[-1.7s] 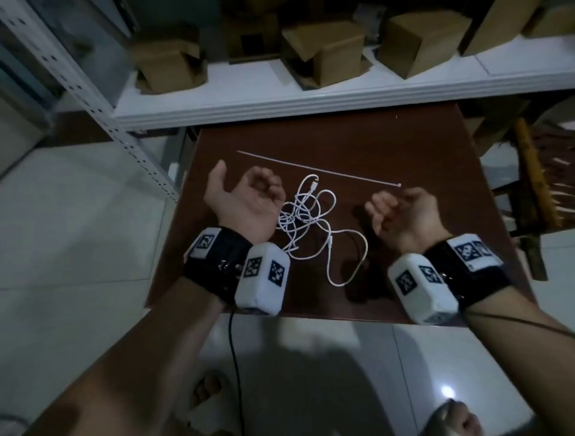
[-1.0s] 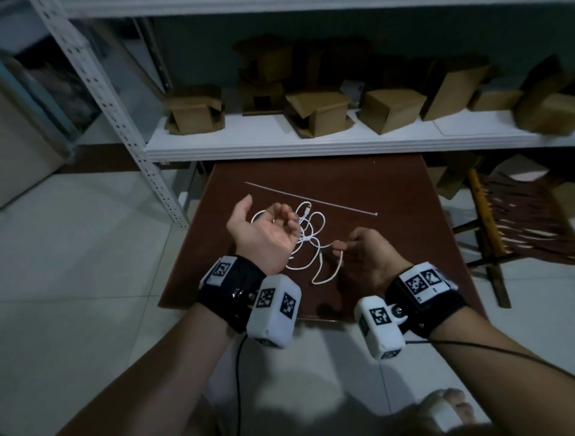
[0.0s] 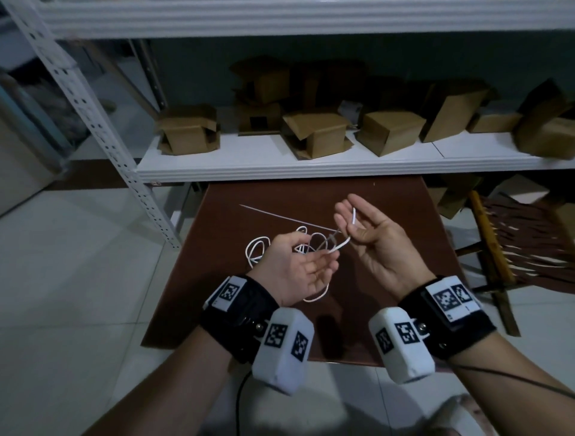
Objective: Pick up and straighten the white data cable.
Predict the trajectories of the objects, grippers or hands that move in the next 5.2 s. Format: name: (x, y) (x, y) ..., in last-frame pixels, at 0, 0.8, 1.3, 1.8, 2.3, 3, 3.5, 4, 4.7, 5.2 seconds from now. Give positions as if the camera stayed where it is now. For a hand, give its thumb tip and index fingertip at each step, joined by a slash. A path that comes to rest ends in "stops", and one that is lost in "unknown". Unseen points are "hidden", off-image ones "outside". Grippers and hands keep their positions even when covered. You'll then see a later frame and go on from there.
white data cable: (319, 246) (310, 259) (310, 254) (313, 252) (320, 256) (310, 256) (313, 257) (319, 252) (334, 252) (330, 249)
left hand: (315, 241)/(334, 254) (296, 218)/(302, 213) (295, 209)/(299, 203) (289, 203)/(290, 199) (277, 195)/(278, 190) (278, 203)/(278, 200) (296, 213)/(299, 211) (284, 196)/(300, 211) (319, 219)/(334, 208) (257, 176)/(335, 198)
right hand: (347, 233)/(347, 200) (345, 221)/(336, 209) (334, 237)/(329, 222) (342, 227)/(337, 223) (345, 237)/(347, 245) (346, 229)/(348, 228) (338, 222)/(338, 203) (350, 213)/(351, 211) stops

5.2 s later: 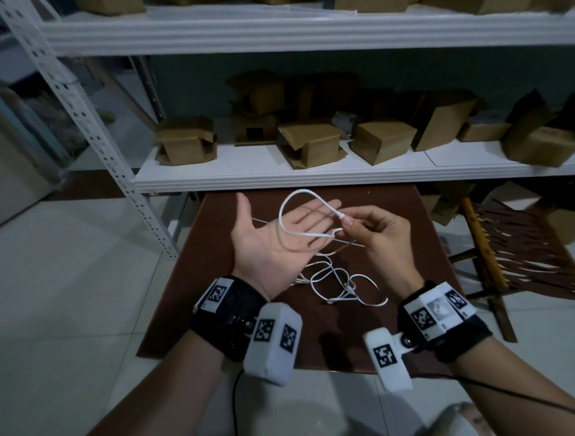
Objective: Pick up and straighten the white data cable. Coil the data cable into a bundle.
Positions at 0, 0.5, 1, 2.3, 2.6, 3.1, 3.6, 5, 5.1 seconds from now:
white data cable: (323, 257) (326, 264) (328, 262) (325, 266) (326, 268) (309, 259) (315, 269) (327, 256) (331, 272)
left hand: (252, 186)/(327, 206) (274, 187)/(339, 221) (277, 192)/(337, 211) (305, 220)/(327, 215) (313, 223)/(335, 220) (294, 218)/(309, 227) (310, 233)/(323, 249) (328, 239)/(337, 248) (326, 245)/(330, 247)
right hand: (343, 222)/(343, 215) (342, 225)/(341, 217) (346, 223)/(346, 214) (323, 236)/(329, 220) (321, 242)/(327, 227) (325, 253)/(333, 254) (348, 229)/(354, 235) (354, 228)/(359, 214) (354, 228)/(361, 214)

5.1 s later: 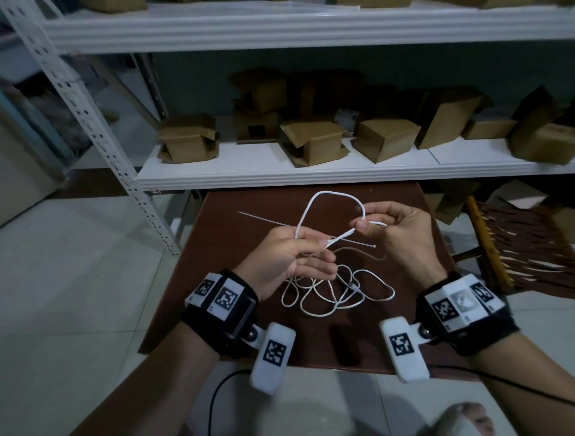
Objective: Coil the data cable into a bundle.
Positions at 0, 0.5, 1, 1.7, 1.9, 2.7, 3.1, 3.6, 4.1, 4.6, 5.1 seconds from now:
white data cable: (332, 270) (328, 265) (330, 264) (327, 255) (327, 254) (316, 255) (320, 255) (315, 257) (324, 262) (333, 264) (330, 266)
left hand: (327, 243)/(331, 245) (319, 230)/(329, 225) (330, 250)/(332, 223) (301, 214)/(321, 203) (297, 209)/(319, 199) (272, 209)/(278, 213) (279, 206)/(282, 212) (275, 206)/(277, 208) (292, 213)/(297, 223) (302, 221)/(306, 228) (306, 226)/(311, 239)
right hand: (356, 226)/(362, 212) (357, 221)/(364, 212) (354, 221)/(363, 212) (335, 226)/(346, 216) (330, 230)/(340, 220) (331, 235)/(334, 236) (329, 244)/(334, 238) (338, 242)/(342, 245) (346, 227)/(342, 220) (351, 221)/(348, 209) (338, 226)/(338, 215)

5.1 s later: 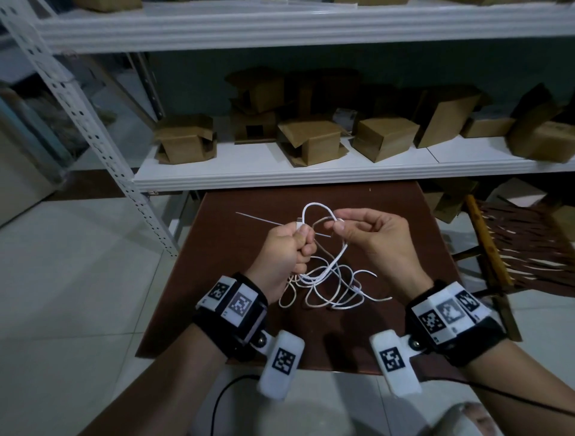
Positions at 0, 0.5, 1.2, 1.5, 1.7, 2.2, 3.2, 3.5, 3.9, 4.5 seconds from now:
white data cable: (330, 267) (330, 266) (331, 266) (329, 266) (329, 268) (330, 270) (339, 280) stops
left hand: (305, 226)/(310, 240) (309, 227)/(313, 242) (307, 227)/(313, 245) (310, 230)/(319, 250) (308, 232)/(315, 249) (308, 230)/(314, 244) (327, 241)/(330, 256) (324, 243)/(329, 260) (321, 234)/(327, 250) (327, 239)/(333, 257)
right hand: (337, 226)/(337, 215) (341, 229)/(343, 206) (345, 223)/(341, 208) (341, 227)/(337, 210) (346, 224)/(341, 207) (366, 207)/(347, 202) (342, 228)/(343, 218) stops

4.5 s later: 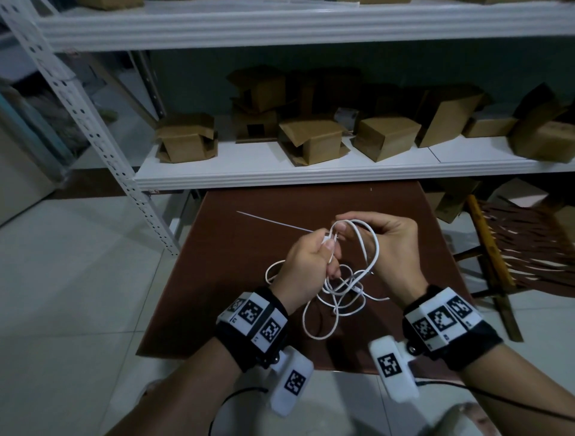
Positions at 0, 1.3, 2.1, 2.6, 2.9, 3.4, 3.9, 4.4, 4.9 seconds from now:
white data cable: (341, 282) (334, 270) (312, 250) (307, 255) (318, 264) (324, 278) (326, 282) (327, 278) (319, 263)
left hand: (329, 238)/(334, 256) (308, 231)/(305, 233) (270, 204)/(271, 222) (262, 210)/(262, 223) (275, 210)/(272, 223) (295, 223)/(299, 231) (310, 233)/(310, 249) (326, 254)/(300, 240) (309, 243)/(286, 234)
right hand: (340, 228)/(343, 220) (355, 206)/(339, 219) (306, 256)/(307, 246) (341, 248)/(334, 251) (332, 249)/(328, 256) (324, 252)/(327, 259) (323, 252)/(326, 257) (326, 242)/(334, 248) (340, 226)/(352, 238)

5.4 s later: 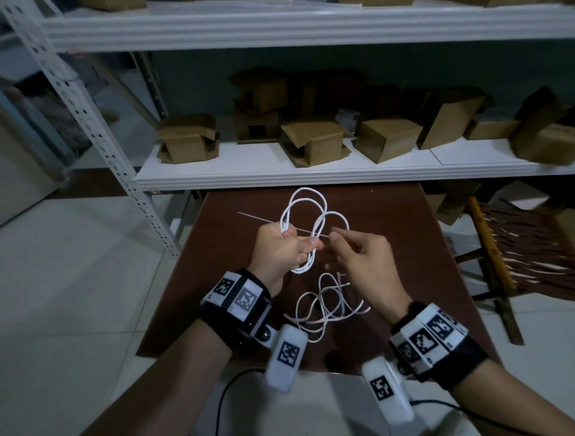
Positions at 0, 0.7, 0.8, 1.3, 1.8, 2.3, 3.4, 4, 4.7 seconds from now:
white data cable: (316, 261) (336, 267) (335, 268) (337, 276) (334, 284) (332, 287) (333, 285) stops
left hand: (307, 244)/(285, 236) (314, 270)/(293, 250) (315, 275)/(295, 253) (322, 284)/(301, 257) (328, 268)/(322, 269) (325, 228)/(320, 249) (306, 228)/(310, 248) (320, 239)/(333, 242) (302, 238)/(335, 244)
right hand: (333, 231)/(324, 239) (371, 218)/(373, 193) (368, 221)/(369, 192) (340, 224)/(343, 213) (338, 222)/(330, 252) (331, 232)/(324, 241) (335, 234)/(337, 254) (345, 226)/(348, 247) (341, 230)/(337, 250)

